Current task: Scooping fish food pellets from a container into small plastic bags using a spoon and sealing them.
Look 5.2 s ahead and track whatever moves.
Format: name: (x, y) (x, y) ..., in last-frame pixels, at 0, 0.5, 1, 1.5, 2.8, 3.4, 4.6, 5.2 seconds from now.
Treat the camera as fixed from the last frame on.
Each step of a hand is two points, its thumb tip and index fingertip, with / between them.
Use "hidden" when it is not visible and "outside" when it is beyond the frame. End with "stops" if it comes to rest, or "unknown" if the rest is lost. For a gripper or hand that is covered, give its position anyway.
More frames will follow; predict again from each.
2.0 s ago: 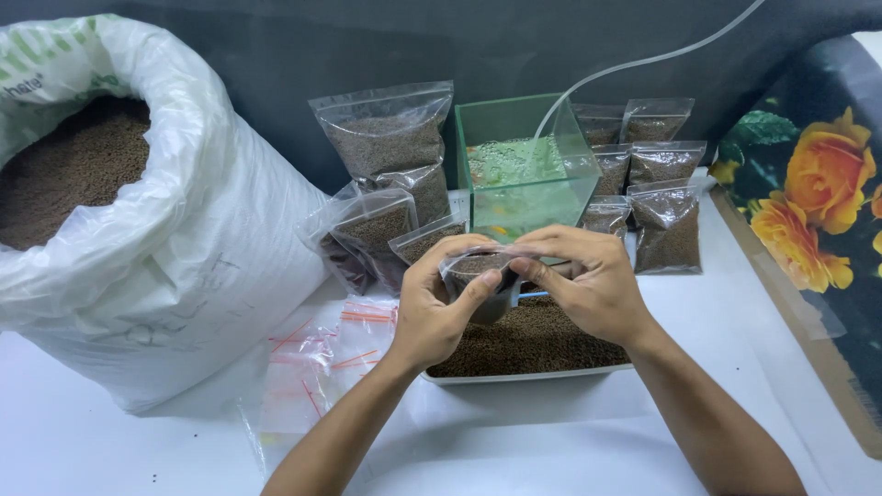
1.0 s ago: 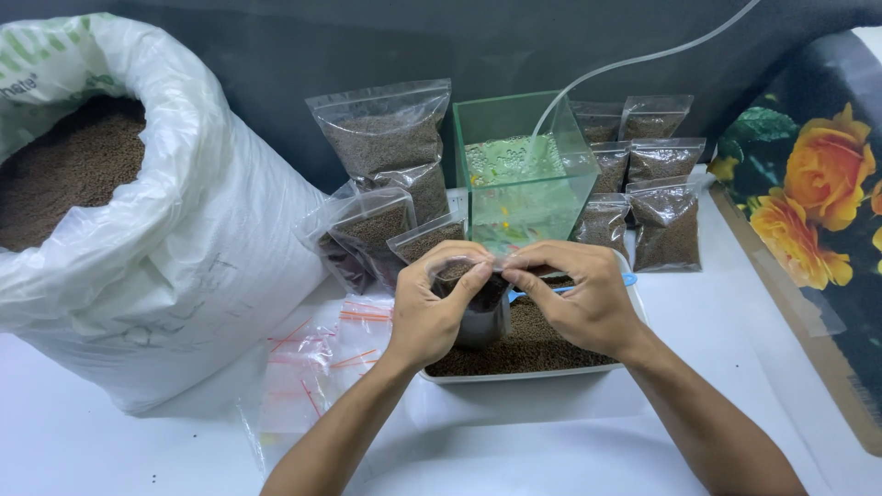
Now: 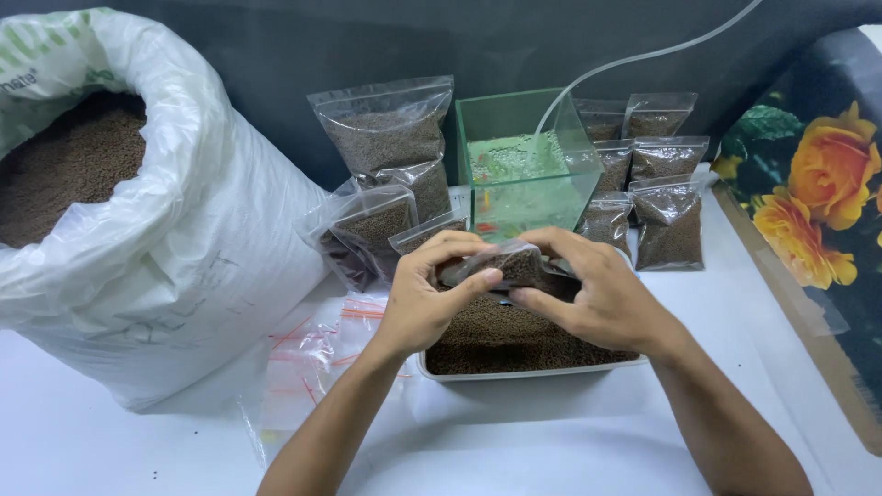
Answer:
clear zip pouch of fish pellets: (502, 269) (538, 290) (551, 280) (534, 277) (502, 271) (495, 291) (505, 302) (516, 309)
left hand: (499, 277)/(496, 249) (489, 264)/(483, 235) (463, 253)/(459, 224) (493, 265)/(495, 243) (527, 311)/(502, 240) (507, 270)/(508, 260) (497, 267)/(500, 271) (493, 265)/(491, 264)
right hand: (515, 297)/(510, 247) (551, 306)/(527, 272) (564, 282)/(545, 251) (535, 275)/(520, 231) (534, 249)/(524, 252) (520, 267)/(512, 262) (516, 274)/(508, 276) (528, 268)/(522, 272)

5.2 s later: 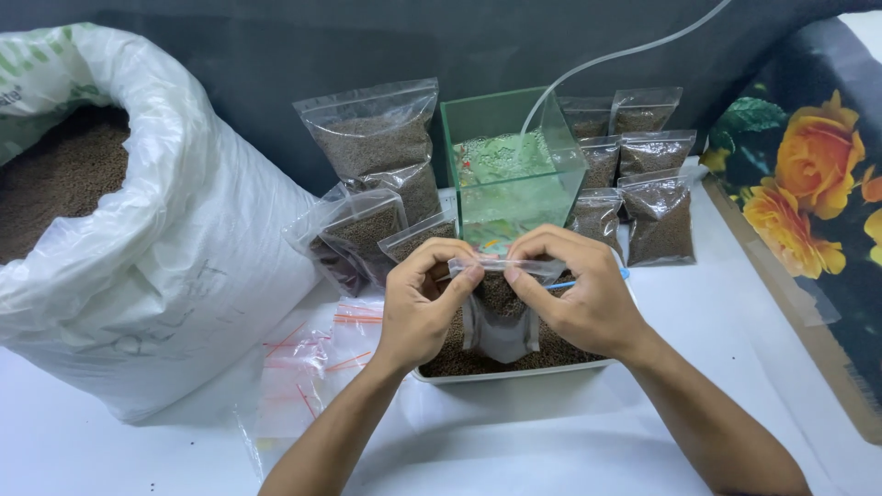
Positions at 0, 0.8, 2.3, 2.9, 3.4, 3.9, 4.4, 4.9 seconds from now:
clear zip pouch of fish pellets: (500, 307) (484, 296) (478, 299) (493, 299) (486, 291) (464, 275) (453, 288) (482, 274)
left hand: (477, 264)/(475, 263) (469, 258)/(467, 257) (477, 282)/(474, 282) (472, 280)/(468, 275) (525, 327)/(506, 266) (492, 288)/(477, 268) (470, 255)/(468, 275) (461, 265)/(473, 252)
right hand: (511, 266)/(505, 270) (505, 265)/(501, 270) (501, 274)/(487, 274) (514, 267)/(512, 268) (520, 249)/(524, 241) (504, 262)/(498, 242) (495, 271)/(487, 264) (527, 242)/(517, 235)

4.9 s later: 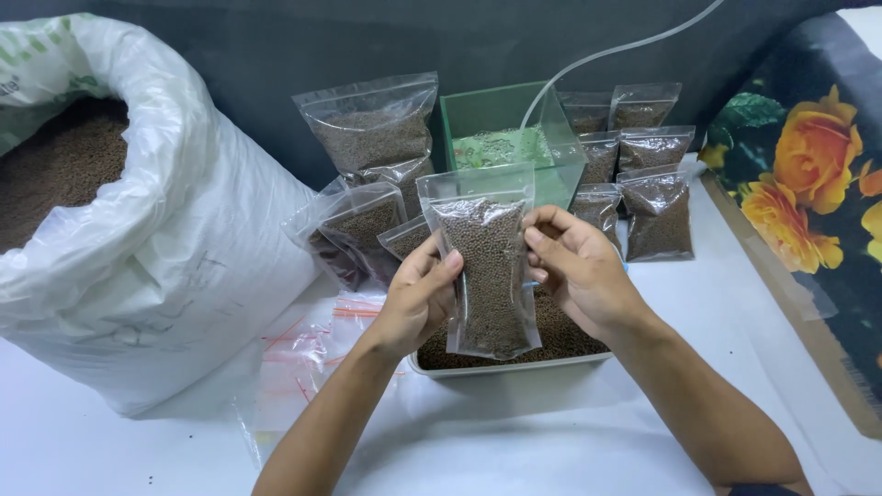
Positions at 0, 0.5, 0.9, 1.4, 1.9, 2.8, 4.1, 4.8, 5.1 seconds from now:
clear zip pouch of fish pellets: (484, 265) (482, 239) (493, 239) (527, 232) (478, 250) (450, 195) (425, 206) (442, 193) (453, 203)
left hand: (464, 256)/(476, 243) (469, 249)/(458, 223) (494, 267)/(483, 248) (530, 304)/(513, 267) (468, 251)/(458, 238) (475, 263)/(448, 212) (489, 257)/(432, 216) (480, 282)/(433, 194) (486, 303)/(439, 201)
right hand: (530, 233)/(519, 227) (496, 254)/(512, 191) (483, 284)/(477, 238) (550, 213)/(524, 209) (494, 256)/(502, 249) (495, 272)/(484, 221) (496, 282)/(491, 272) (507, 265)/(508, 265) (510, 260)/(509, 237)

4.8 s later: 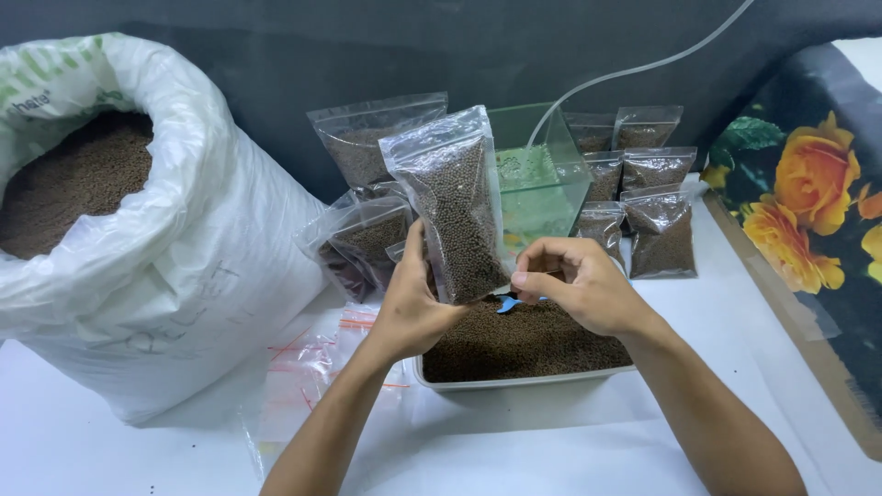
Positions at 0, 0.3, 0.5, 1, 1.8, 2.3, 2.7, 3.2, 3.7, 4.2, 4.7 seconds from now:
clear zip pouch of fish pellets: (452, 209) (462, 220) (476, 236) (468, 246) (462, 254) (318, 222) (313, 235) (443, 278) (473, 264) (458, 261) (470, 254)
left hand: (488, 297)/(443, 211) (494, 317)/(448, 217) (515, 317)/(455, 226) (482, 275)/(468, 235) (469, 268)/(461, 242) (332, 235)/(304, 209) (333, 246)/(298, 219) (430, 285)/(402, 219) (470, 284)/(456, 231) (466, 284)/(424, 206) (485, 295)/(467, 254)
right hand: (514, 280)/(514, 281) (517, 276)/(516, 254) (512, 273)/(512, 259) (515, 274)/(511, 249) (508, 276)/(504, 246) (512, 272)/(504, 248) (500, 282)/(492, 262) (469, 348)/(468, 261) (467, 329)/(470, 288) (464, 319)/(481, 299) (496, 284)/(503, 262)

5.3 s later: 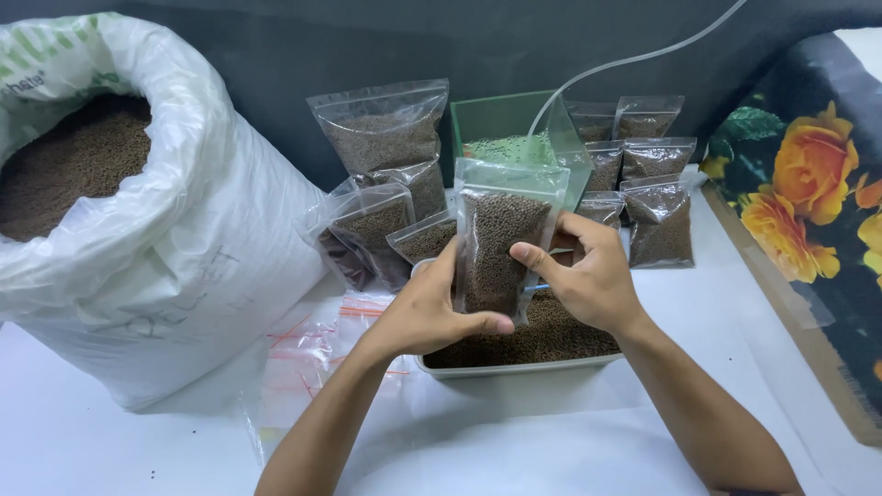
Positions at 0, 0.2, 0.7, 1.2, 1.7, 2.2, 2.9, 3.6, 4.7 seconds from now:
clear zip pouch of fish pellets: (502, 241) (499, 229) (504, 216) (525, 200) (523, 207) (520, 206) (527, 200) (531, 196) (423, 194)
left hand: (516, 323)/(482, 235) (500, 307)/(476, 219) (487, 294)/(472, 214) (479, 288)/(474, 206) (480, 269)/(485, 239) (482, 274)/(480, 231) (475, 272)/(487, 226) (470, 260)/(491, 216) (414, 247)/(401, 201)
right hand: (516, 246)/(524, 239) (506, 262)/(517, 239) (505, 269)/(511, 246) (520, 237)/(526, 242) (519, 241)/(524, 249) (513, 234)/(516, 247) (522, 236)/(519, 238) (520, 237)/(517, 237) (489, 249)/(493, 179)

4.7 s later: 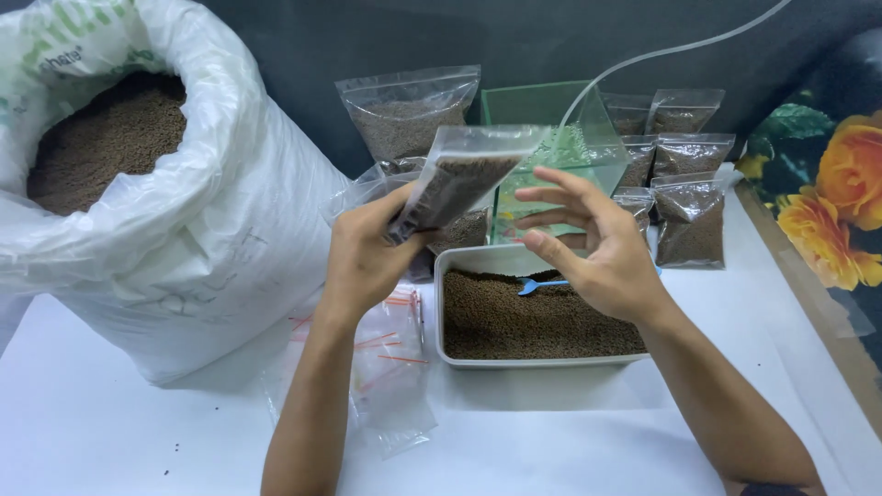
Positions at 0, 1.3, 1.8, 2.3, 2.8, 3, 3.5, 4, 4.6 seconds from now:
clear zip pouch of fish pellets: (459, 182) (423, 158) (434, 164) (446, 165) (447, 188) (447, 203) (451, 209) hidden hidden
clear zip pouch of fish pellets: hidden (402, 223) (400, 222) (403, 221) (403, 226) (405, 229) (397, 231) stops
left hand: (445, 236)/(436, 188) (364, 209)/(388, 165) (370, 195)/(384, 166) (364, 206)/(388, 166) (387, 204)/(393, 168) (394, 204)/(393, 173) (371, 214)/(375, 189) (360, 212)/(361, 172) (333, 216)/(338, 174)
right hand: (526, 240)/(532, 169) (449, 149)/(459, 123) (456, 154)/(451, 122) (460, 159)/(477, 134) (465, 172)/(467, 173) (473, 184)/(461, 175) (409, 187)/(393, 172) (407, 193)/(398, 180) (409, 197)/(393, 166)

